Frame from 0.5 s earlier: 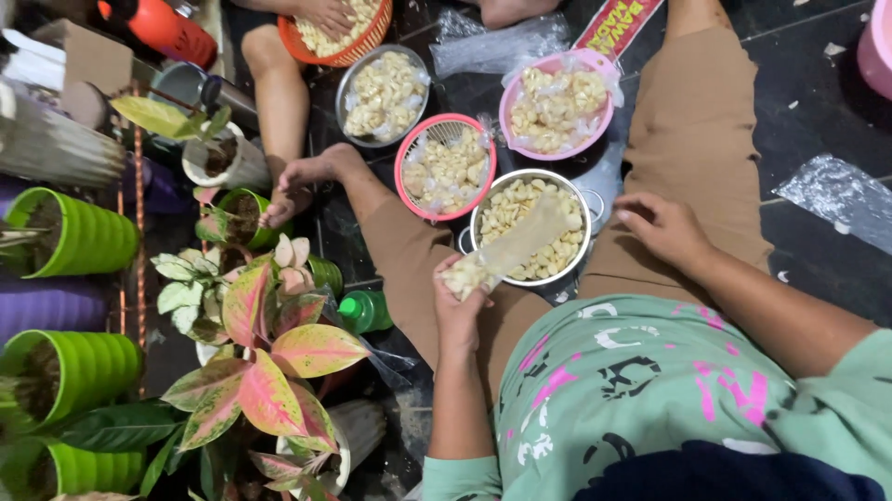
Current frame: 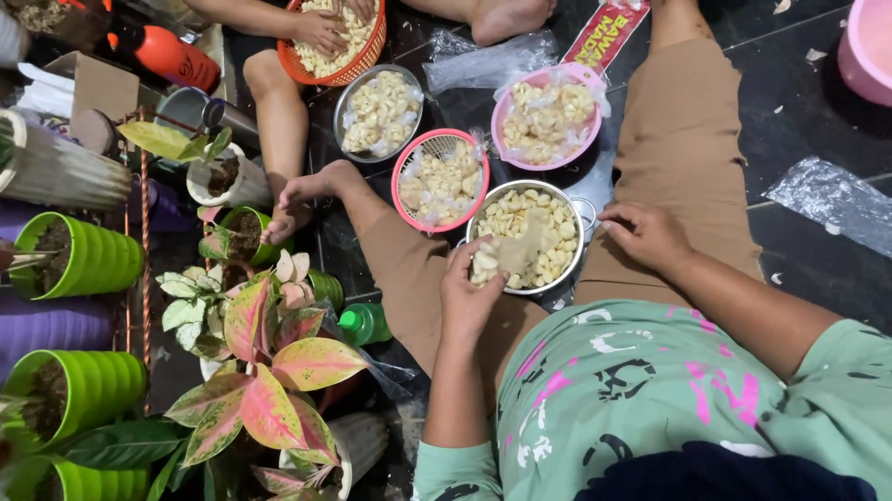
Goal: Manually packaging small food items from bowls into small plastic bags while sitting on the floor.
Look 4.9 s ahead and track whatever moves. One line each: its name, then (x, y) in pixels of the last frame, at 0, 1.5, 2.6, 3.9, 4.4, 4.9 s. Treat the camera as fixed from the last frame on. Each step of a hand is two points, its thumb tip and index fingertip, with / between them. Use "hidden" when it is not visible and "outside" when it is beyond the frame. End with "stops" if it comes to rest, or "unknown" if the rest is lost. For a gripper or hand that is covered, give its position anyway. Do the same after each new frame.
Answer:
long clear plastic bag: (507, 253) (503, 262) (527, 197) (630, 142) (627, 136) (552, 109)
left hand: (507, 279)/(487, 240) (485, 271)/(471, 251) (534, 299)/(535, 294) (518, 247)/(520, 225) (469, 257)/(471, 241) (447, 237)/(443, 238)
right hand: (608, 226)/(604, 218) (516, 243)/(513, 239) (555, 179)/(545, 178) (661, 177)/(657, 174) (667, 180)/(659, 171) (562, 122)/(554, 117)

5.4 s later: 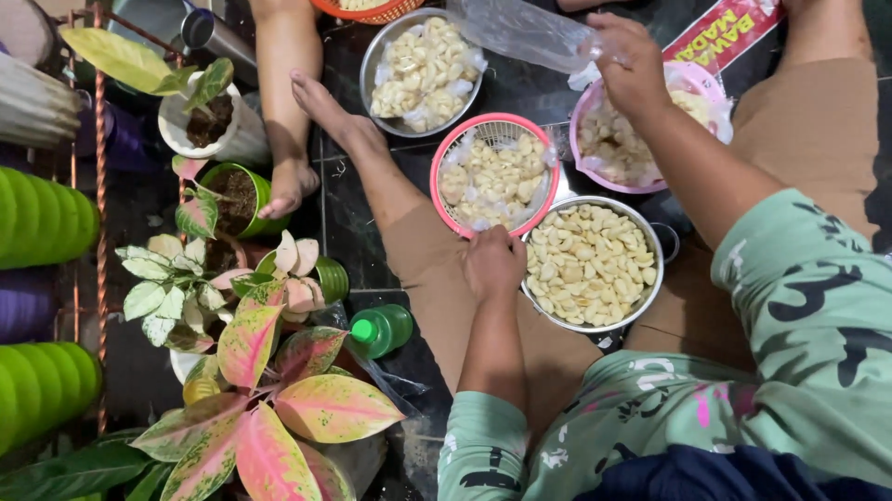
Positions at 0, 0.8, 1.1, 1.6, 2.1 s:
long clear plastic bag: (527, 32) (541, 50) stops
small crumpled clear plastic bag: (556, 143) (573, 182) (579, 197) (632, 347) (702, 348)
left hand: (510, 240)/(506, 245) (516, 236)/(503, 245) (516, 238)/(503, 247) (642, 359)/(633, 321) (665, 371)/(651, 363)
right hand: (598, 59)/(584, 48) (552, 150)/(559, 149) (594, 182)/(596, 191) (641, 339)/(640, 350) (739, 317)/(729, 329)

